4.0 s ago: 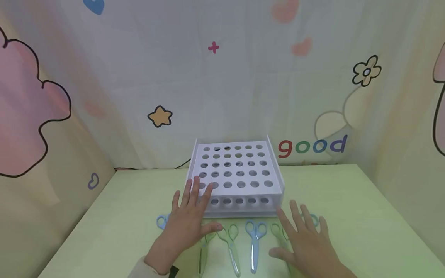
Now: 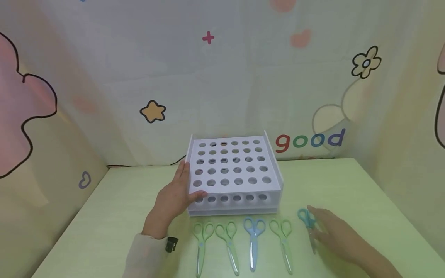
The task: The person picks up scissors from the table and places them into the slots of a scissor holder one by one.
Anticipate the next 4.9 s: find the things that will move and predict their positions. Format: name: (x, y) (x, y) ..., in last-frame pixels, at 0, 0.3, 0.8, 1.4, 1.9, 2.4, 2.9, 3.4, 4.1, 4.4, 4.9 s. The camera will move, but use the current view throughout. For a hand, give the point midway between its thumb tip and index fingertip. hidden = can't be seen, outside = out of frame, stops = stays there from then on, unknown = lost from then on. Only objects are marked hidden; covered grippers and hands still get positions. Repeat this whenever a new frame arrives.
small teal-handled scissors: (309, 225) (309, 225) (309, 225) (305, 223) (308, 226) (314, 216) (307, 205) (300, 186) (284, 165) (279, 161) (277, 164)
right hand: (304, 213) (307, 213) (307, 209) (305, 212) (310, 213) (313, 199) (309, 194) (304, 179) (293, 160) (286, 159) (282, 160)

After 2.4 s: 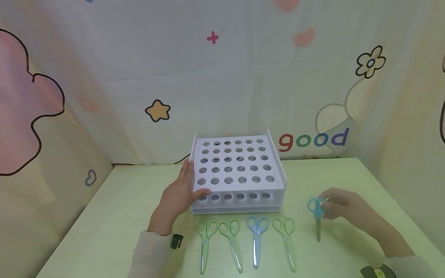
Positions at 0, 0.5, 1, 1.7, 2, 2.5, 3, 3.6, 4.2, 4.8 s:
small teal-handled scissors: (318, 214) (312, 203) (304, 184) (288, 164) (283, 161) (280, 164) (278, 167) (274, 170) (270, 173) (270, 173)
right hand: (316, 198) (312, 193) (307, 178) (296, 159) (289, 159) (286, 159) (284, 160) (277, 163) (274, 168) (273, 166)

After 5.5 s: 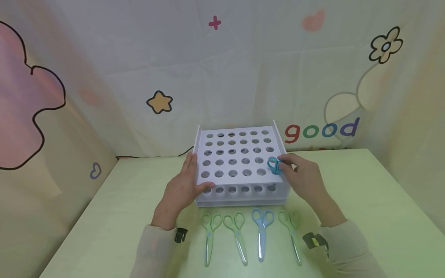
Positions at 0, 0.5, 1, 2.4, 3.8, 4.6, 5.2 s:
light green plastic scissors: (291, 231) (291, 231) (291, 231) (291, 231) (290, 234) (296, 222) (298, 211)
right hand: (278, 161) (281, 159) (301, 162) (296, 203) (292, 220) (299, 205) (303, 190)

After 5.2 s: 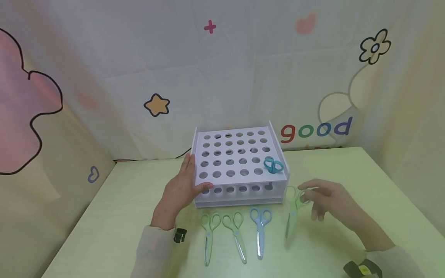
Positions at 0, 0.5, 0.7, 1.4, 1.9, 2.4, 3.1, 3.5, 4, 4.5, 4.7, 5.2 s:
light green plastic scissors: (294, 208) (294, 205) (294, 205) (292, 198) (288, 186) (284, 176) (275, 165) (269, 162) (261, 160) (256, 160) (256, 159) (250, 162)
right hand: (299, 188) (299, 186) (299, 185) (297, 180) (295, 171) (292, 160) (284, 152) (278, 152) (271, 152) (266, 153) (264, 153) (258, 156)

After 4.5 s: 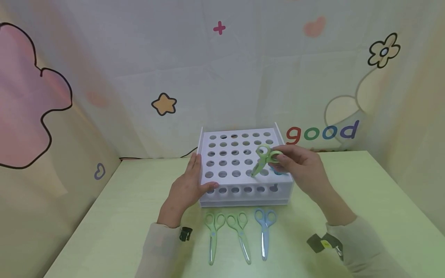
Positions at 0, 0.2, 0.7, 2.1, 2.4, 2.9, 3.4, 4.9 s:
light green plastic scissors: (263, 161) (262, 160) (256, 163) (251, 167) stops
right hand: (273, 154) (271, 154) (265, 157) (258, 162) (256, 165) (254, 165) (253, 165) (274, 185)

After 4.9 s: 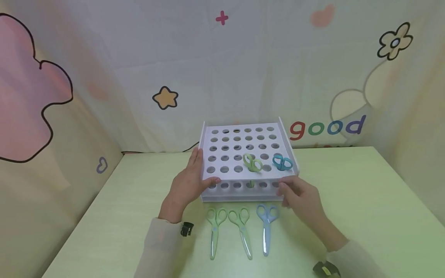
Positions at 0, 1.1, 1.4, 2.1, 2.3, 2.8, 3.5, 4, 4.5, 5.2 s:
light blue plastic scissors: (267, 224) (267, 224) (267, 226) (269, 226) (274, 226) (276, 222) (283, 210) (277, 199) (268, 189) (256, 175)
right hand: (276, 181) (273, 202) (272, 208) (277, 215) (281, 215) (281, 208) (282, 189) (279, 179) (274, 173) (269, 165)

